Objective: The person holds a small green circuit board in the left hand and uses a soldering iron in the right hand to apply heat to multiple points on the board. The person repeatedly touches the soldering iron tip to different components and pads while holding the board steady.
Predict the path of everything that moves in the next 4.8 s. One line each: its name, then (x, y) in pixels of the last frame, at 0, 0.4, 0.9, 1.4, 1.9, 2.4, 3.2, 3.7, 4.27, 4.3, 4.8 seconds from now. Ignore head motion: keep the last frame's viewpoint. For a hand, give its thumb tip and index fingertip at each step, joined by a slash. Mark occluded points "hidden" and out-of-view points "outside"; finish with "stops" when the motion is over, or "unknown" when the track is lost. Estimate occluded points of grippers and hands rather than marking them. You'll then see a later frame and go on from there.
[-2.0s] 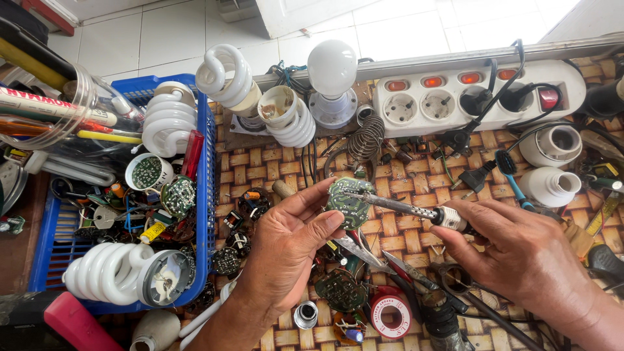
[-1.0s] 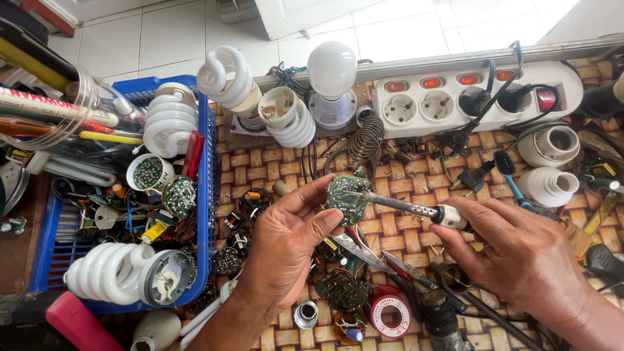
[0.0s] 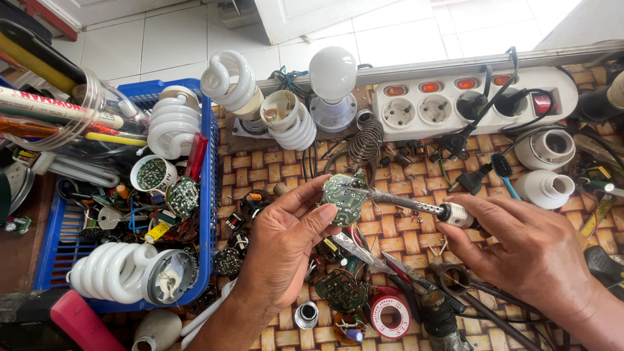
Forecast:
small green circuit board: (344, 199) (346, 204) (347, 204) (345, 206) (343, 205) (341, 206) (341, 205) (342, 205) (342, 205) (341, 204) (325, 196)
left hand: (331, 211)/(328, 179) (337, 213)/(335, 182) (335, 212)/(335, 180) (337, 215)/(333, 182) (336, 216)/(331, 184) (335, 215)/(330, 183) (336, 214)/(331, 185) (336, 214)/(331, 184) (334, 214)/(329, 178) (333, 213)/(329, 178) (312, 202)/(312, 173)
right hand: (445, 222)/(453, 198) (443, 223)/(451, 199) (441, 224)/(452, 201) (442, 225)/(451, 201) (438, 228)/(451, 203) (435, 227)/(452, 201) (435, 231)/(447, 201) (435, 230)/(449, 201) (439, 229)/(450, 202) (439, 228)/(449, 201) (444, 223)/(455, 198)

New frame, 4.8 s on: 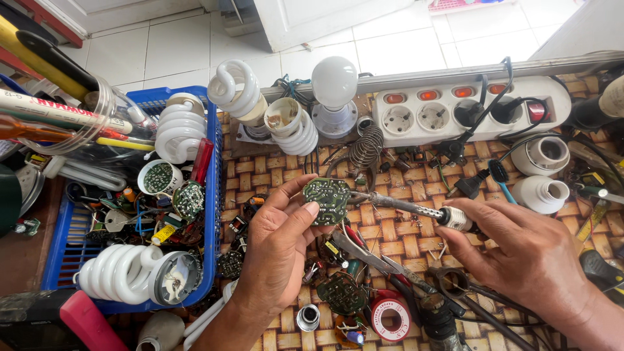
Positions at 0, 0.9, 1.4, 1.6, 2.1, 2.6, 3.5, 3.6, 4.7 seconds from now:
left hand: (314, 206)/(314, 178) (325, 222)/(313, 194) (328, 218)/(318, 190) (328, 219)/(320, 192) (329, 221)/(323, 190) (326, 218)/(321, 188) (321, 215)/(314, 189) stops
right hand: (443, 228)/(454, 203) (438, 231)/(450, 207) (444, 233)/(451, 205) (445, 237)/(456, 209) (447, 237)/(463, 211) (446, 237)/(461, 212) (445, 237)/(455, 209) stops

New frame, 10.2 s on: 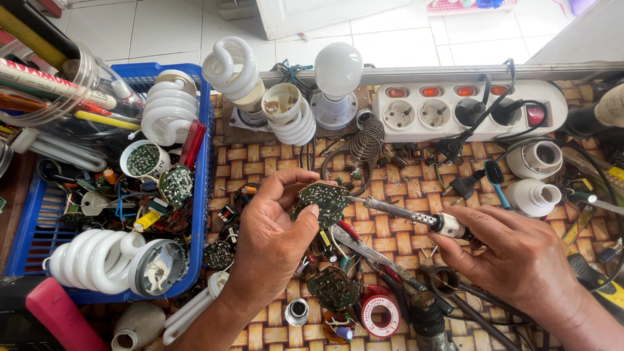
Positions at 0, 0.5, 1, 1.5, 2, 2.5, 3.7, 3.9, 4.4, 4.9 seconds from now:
small green circuit board: (321, 204) (320, 206) (317, 207) (315, 204) (324, 208) (323, 208) (336, 221) stops
soldering iron: (436, 223) (435, 224) (432, 225) (407, 197) (391, 199) (382, 196) (379, 215) (377, 215) (377, 216) (372, 218)
left hand: (315, 207)/(317, 179) (315, 210)/(320, 185) (327, 209)/(321, 181) (322, 205)/(316, 183) (332, 208)/(328, 193) (331, 210)/(327, 195) (351, 227)/(332, 209) stops
right hand: (437, 235)/(447, 211) (436, 238)/(447, 213) (434, 237)/(446, 211) (394, 226)/(401, 214) (382, 223)/(377, 208) (366, 217)/(388, 215) (364, 243)/(366, 241) (362, 244)/(359, 236) (361, 243)/(366, 243) (359, 249)/(361, 247)

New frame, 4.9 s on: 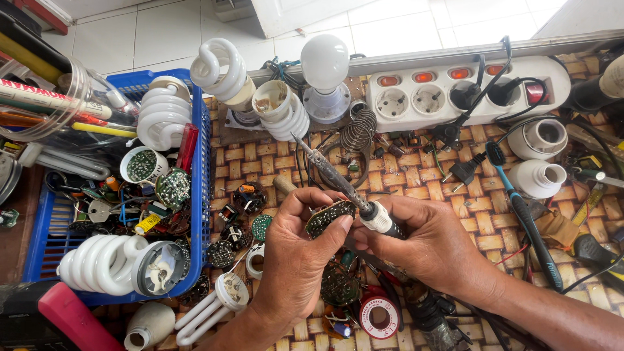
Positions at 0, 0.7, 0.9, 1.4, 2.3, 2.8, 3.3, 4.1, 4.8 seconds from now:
left hand: (347, 220)/(327, 204) (349, 219)/(335, 198) stops

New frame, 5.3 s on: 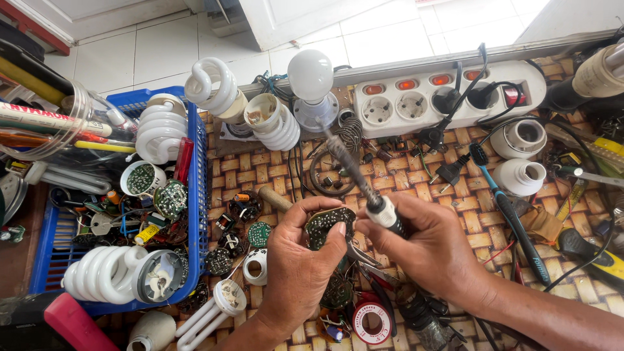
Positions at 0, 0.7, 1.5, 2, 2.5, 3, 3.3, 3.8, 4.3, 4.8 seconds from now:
small green circuit board: (330, 226) (315, 229) (295, 215) stops
soldering iron: (374, 203) (382, 198) (412, 196) (410, 197) (408, 198) (406, 201) (408, 200) (410, 196) stops
left hand: (345, 227)/(340, 205) (329, 227)/(329, 213) (308, 212)/(307, 202) (307, 212)/(306, 201) (306, 212)/(306, 201) (307, 212)/(306, 201) (308, 214)/(308, 201) (311, 214)/(309, 201) (314, 212)/(310, 196) (315, 212)/(310, 192)
right hand: (360, 226)/(363, 222) (389, 220)/(380, 208) (416, 208)/(430, 187) (414, 206)/(426, 187) (413, 211)/(421, 187) (411, 213)/(421, 191) (411, 211)/(421, 188) (410, 209)/(420, 185) (412, 209)/(421, 181) (414, 207)/(419, 178)

